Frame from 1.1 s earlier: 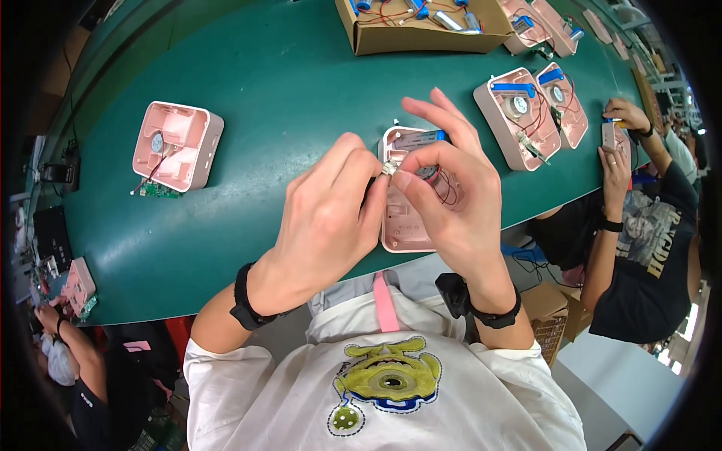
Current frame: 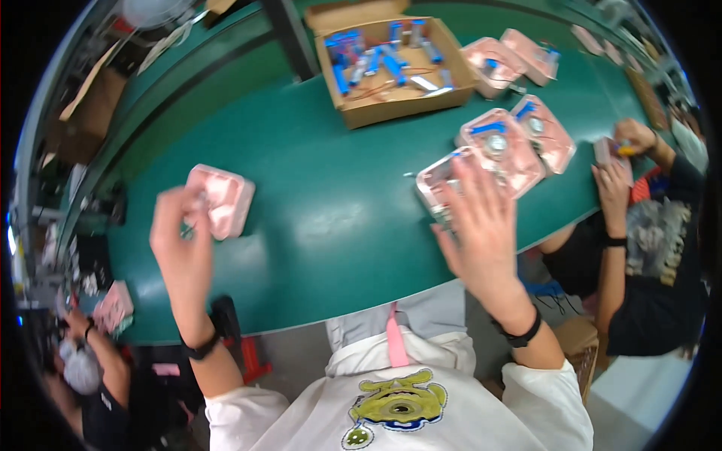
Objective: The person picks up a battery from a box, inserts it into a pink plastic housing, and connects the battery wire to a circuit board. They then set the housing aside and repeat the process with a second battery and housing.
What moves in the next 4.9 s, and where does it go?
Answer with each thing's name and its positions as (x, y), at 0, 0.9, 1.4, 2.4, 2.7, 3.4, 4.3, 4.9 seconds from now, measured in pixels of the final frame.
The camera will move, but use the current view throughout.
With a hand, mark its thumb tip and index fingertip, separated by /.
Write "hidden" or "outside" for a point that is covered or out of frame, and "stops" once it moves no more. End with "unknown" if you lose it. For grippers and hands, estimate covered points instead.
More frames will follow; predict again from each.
pink plastic housing with battery: (450, 186) (491, 178) stops
pink plastic housing with speaker: (221, 202) (385, 222) (407, 222) (406, 228) stops
blue battery with wire: hidden hidden hidden hidden hidden hidden (446, 70) (431, 102)
green circuit board: hidden (331, 257) (369, 203) (361, 208) (363, 216) (370, 206) (355, 214) (359, 226)
left hand: (206, 205)/(203, 188) (351, 198)/(354, 190) (369, 201)/(364, 188) (370, 221)/(367, 206) (374, 221)/(375, 204) (375, 213)/(375, 200) (372, 216)/(367, 207) (375, 225)/(373, 216)
right hand: (447, 230)/(445, 186) (361, 257)/(346, 239) (424, 179)/(420, 172) (390, 207)/(389, 202) (397, 210)/(396, 206) (400, 205)/(397, 201) (452, 49)/(446, 42) (421, 65)/(422, 68)

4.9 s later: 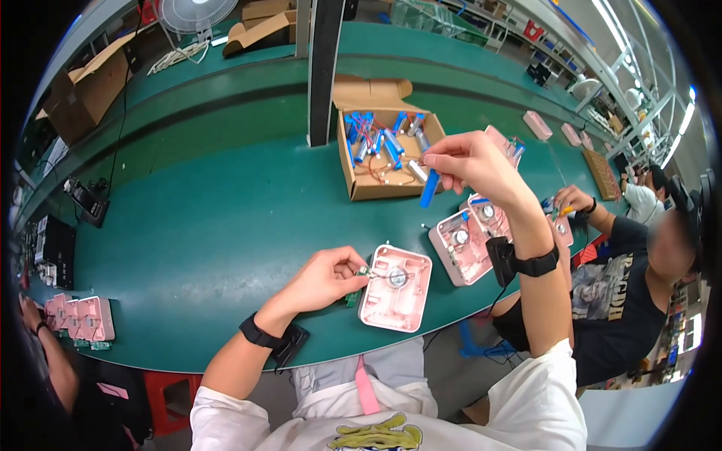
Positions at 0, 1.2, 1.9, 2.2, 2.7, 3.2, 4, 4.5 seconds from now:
pink plastic housing with speaker: (396, 289) (396, 289) (396, 289) (396, 289) (396, 289) (396, 289) (396, 289) (407, 270)
blue battery with wire: (430, 188) (424, 233) (396, 249) (384, 247) (384, 250) (383, 251) (382, 251) (398, 241)
green circuit board: (359, 280) (363, 271) (358, 267) (365, 267) (367, 267) (367, 269) (365, 274) (384, 267)
left hand: (367, 280)/(364, 273) (368, 275)/(365, 266) (364, 274)/(354, 268) (367, 273)/(359, 269) (366, 272)/(362, 267) (367, 274)/(366, 266) (365, 277)/(371, 264) (384, 272)/(382, 263)
right hand: (429, 160)/(427, 161) (433, 207)/(427, 207) (407, 237)/(410, 239) (388, 267)/(390, 266) (379, 272)/(379, 274) (385, 276)/(386, 272) (387, 273)/(384, 270) (398, 297)/(406, 258)

